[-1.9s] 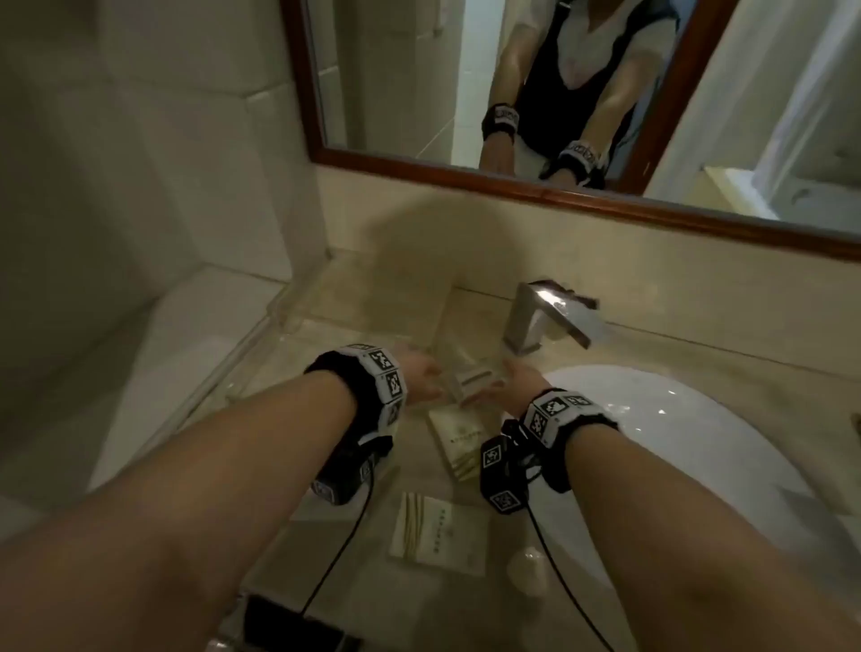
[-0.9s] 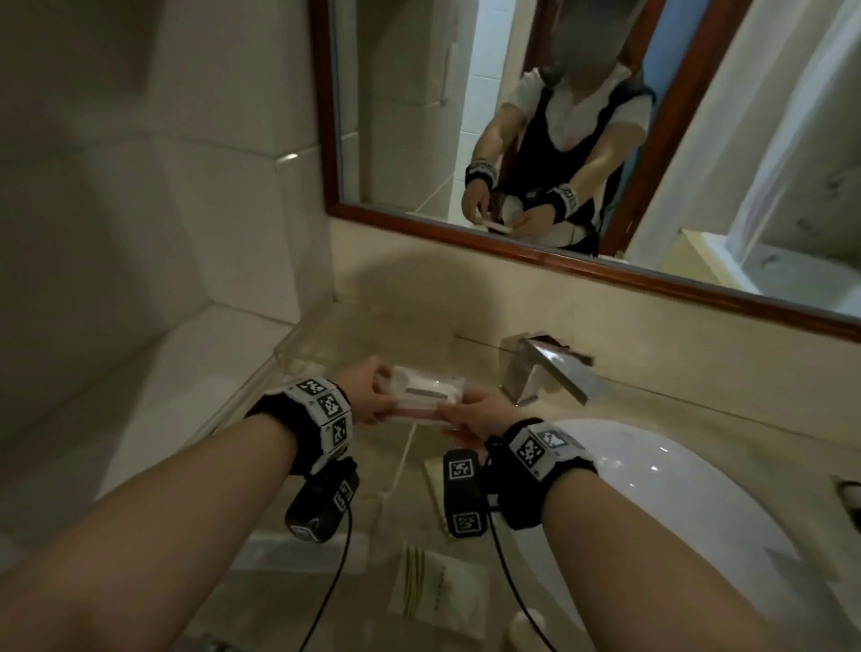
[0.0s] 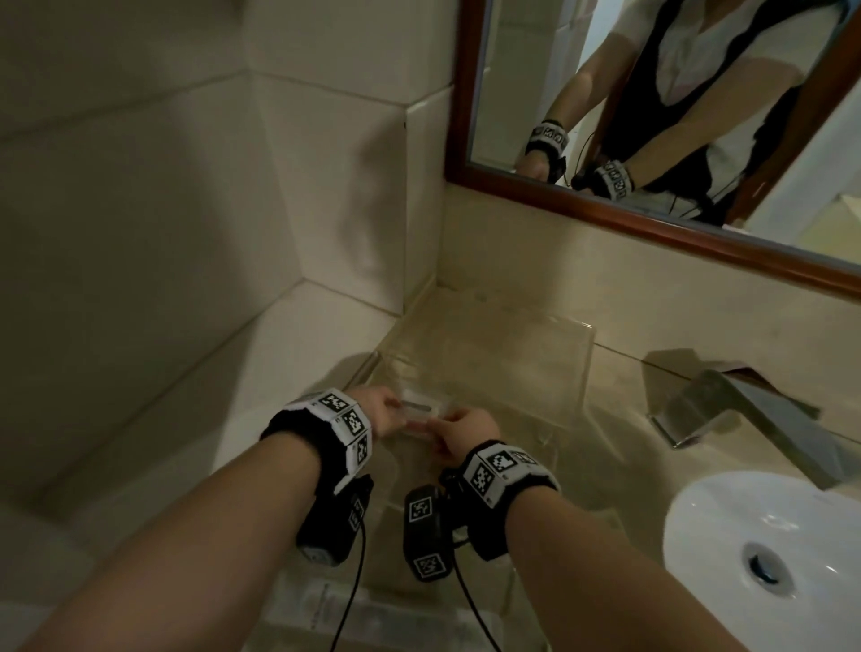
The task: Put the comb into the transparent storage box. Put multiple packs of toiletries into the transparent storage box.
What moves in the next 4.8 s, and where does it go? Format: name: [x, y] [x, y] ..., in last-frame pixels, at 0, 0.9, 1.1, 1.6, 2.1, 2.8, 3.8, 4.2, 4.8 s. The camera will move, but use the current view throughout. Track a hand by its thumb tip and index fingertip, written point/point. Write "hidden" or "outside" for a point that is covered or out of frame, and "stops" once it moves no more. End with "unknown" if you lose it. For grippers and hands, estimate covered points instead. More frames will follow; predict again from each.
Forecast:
small white packet with red stripe: [420, 407] [428, 420] [427, 425] [422, 441] [422, 441] [422, 441] hidden hidden hidden
yellow striped toiletry packet: [664, 645] [664, 645] [664, 645] [664, 645] [654, 598] outside [414, 409] [411, 407] [414, 416]
left hand: [407, 415]/[398, 398] [431, 429]/[418, 407] [450, 432]/[439, 413] [550, 524]/[531, 487] [525, 547]/[510, 512] [524, 603]/[536, 627] [400, 421]/[388, 399] [397, 423]/[385, 407] [420, 462]/[417, 442]
right hand: [421, 423]/[428, 434] [447, 424]/[446, 430] [500, 425]/[494, 431] [639, 582]/[642, 560] [639, 581]/[627, 570] [640, 596]/[642, 603] [435, 419]/[444, 420] [429, 415]/[448, 413] [485, 446]/[478, 448]

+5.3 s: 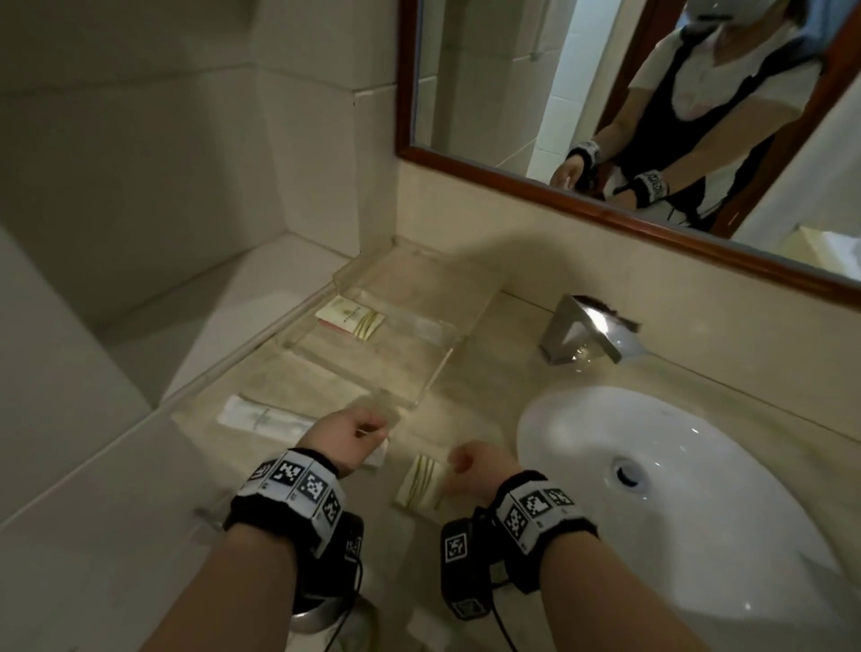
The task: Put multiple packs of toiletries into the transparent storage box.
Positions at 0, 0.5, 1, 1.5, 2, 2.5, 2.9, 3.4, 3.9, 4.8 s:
yellow striped toiletry packet: [430, 487] [421, 457] [390, 375] [359, 316] [358, 320] [358, 317] [347, 313] stops
left hand: [384, 428]/[384, 419] [403, 449]/[395, 431] [365, 365]/[363, 350] [344, 319]/[340, 295] [344, 317]/[343, 302] [347, 310]/[348, 293] [415, 325]/[415, 310] [600, 427]/[596, 410] [784, 615]/[764, 587] [784, 646]/[759, 579]
right hand: [442, 480]/[449, 461] [434, 461]/[431, 447] [408, 388]/[409, 390] [375, 320]/[373, 326] [370, 315]/[383, 323] [378, 312]/[385, 318] [466, 326]/[468, 331] [654, 431]/[655, 438] outside outside

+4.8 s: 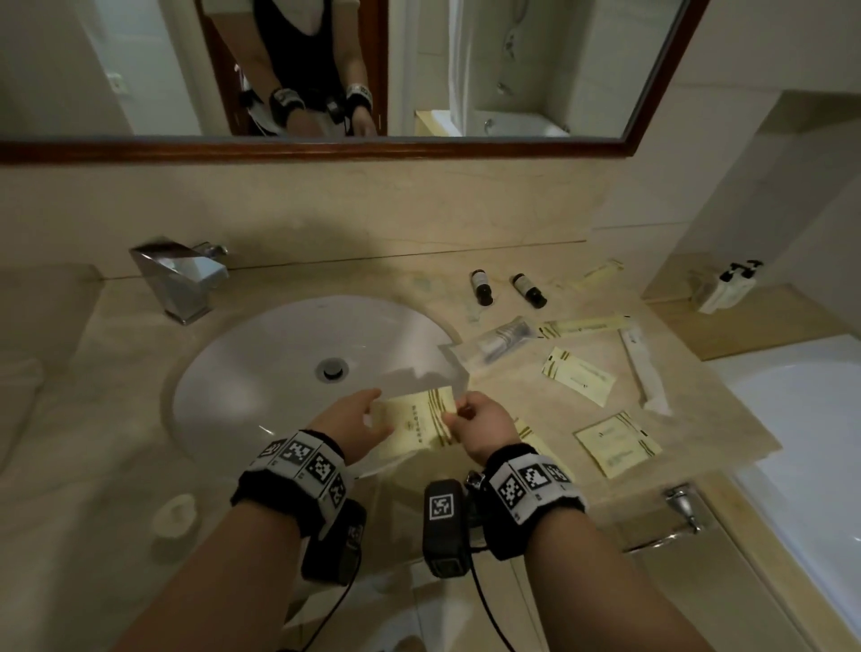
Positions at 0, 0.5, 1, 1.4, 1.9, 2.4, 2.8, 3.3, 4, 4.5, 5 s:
yellow striped toiletry packet: [414, 421] [347, 378] [217, 344] [44, 353] outside outside outside outside stops
yellow striped toiletry packet: [541, 449] [541, 449] [541, 449] [541, 449] [541, 449] [541, 449] [541, 449] [541, 449] [541, 449] [518, 456] [516, 415]
left hand: [391, 420]/[378, 388] [313, 366]/[306, 334] [172, 334]/[160, 317] outside outside outside outside outside [369, 349]/[367, 331] [516, 415]/[510, 399] [504, 413]/[496, 394]
right hand: [440, 413]/[447, 416] [380, 373]/[379, 383] [249, 343]/[244, 350] [64, 349]/[53, 353] outside outside outside [43, 350]/[70, 346] [397, 357]/[403, 357] [528, 465]/[548, 442] [541, 416]/[544, 420]

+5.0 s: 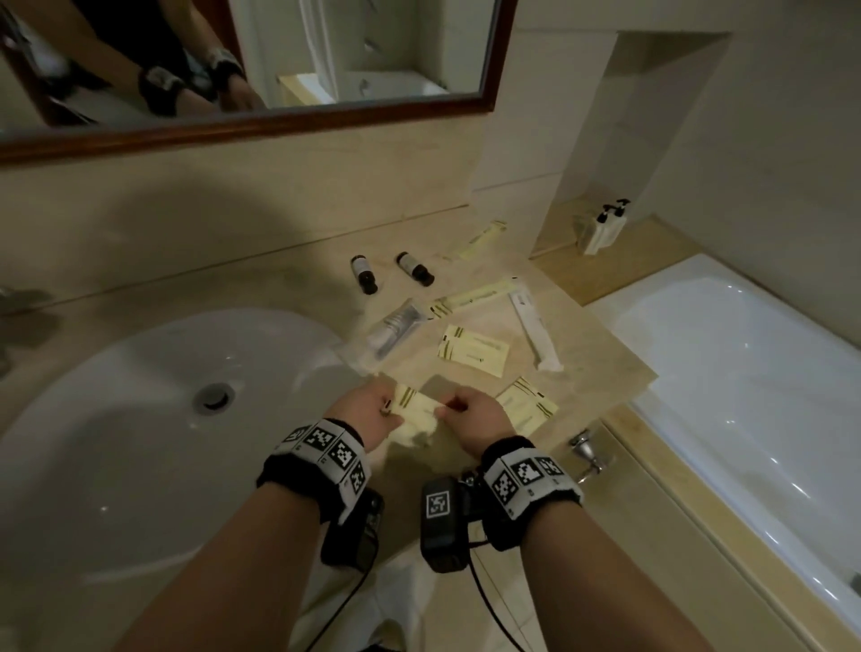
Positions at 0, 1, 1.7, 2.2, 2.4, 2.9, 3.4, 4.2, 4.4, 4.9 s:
yellow striped toiletry packet: [416, 409] outside outside outside outside outside stops
yellow striped toiletry packet: [526, 406] [526, 406] [526, 406] [526, 406] [526, 406] [526, 406] [526, 406] [526, 406] [521, 399] [473, 384]
left hand: [399, 414]/[390, 393] outside outside outside outside outside outside [420, 398]/[415, 377] [433, 402]/[427, 382] [401, 385]/[395, 366]
right hand: [438, 406]/[444, 408] outside outside outside outside outside [49, 393]/[70, 362] [488, 427]/[506, 400] [499, 424]/[510, 399] [452, 417]/[480, 388]

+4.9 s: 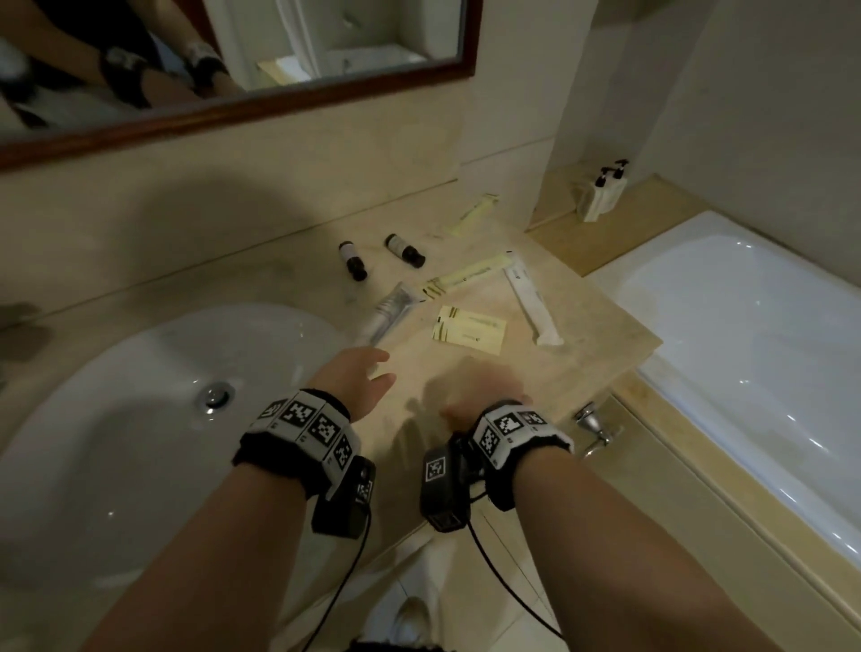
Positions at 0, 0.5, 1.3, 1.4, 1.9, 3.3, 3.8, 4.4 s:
yellow striped toiletry packet: [470, 364] [413, 350] [91, 421] [23, 445] outside outside outside outside
left hand: [394, 371]/[388, 352] [360, 369]/[343, 347] outside outside outside outside outside [170, 401]/[163, 372]
right hand: [451, 399]/[479, 368] [404, 357]/[411, 353] [92, 413]/[107, 410] [9, 444]/[23, 416] outside outside outside [265, 398]/[278, 361]

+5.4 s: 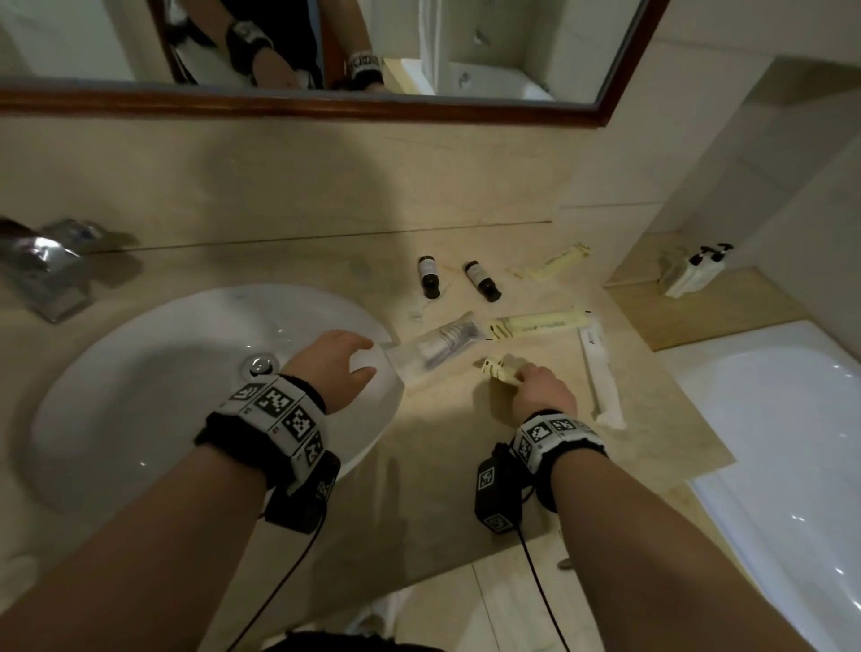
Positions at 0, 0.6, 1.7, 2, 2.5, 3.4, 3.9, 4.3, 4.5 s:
yellow striped toiletry packet: [507, 371] [419, 330] outside outside outside outside outside outside outside
left hand: [374, 362]/[370, 335] [372, 341]/[360, 303] outside outside outside outside outside outside outside
right hand: [527, 393]/[520, 375] [438, 329]/[441, 315] outside outside outside outside outside outside outside

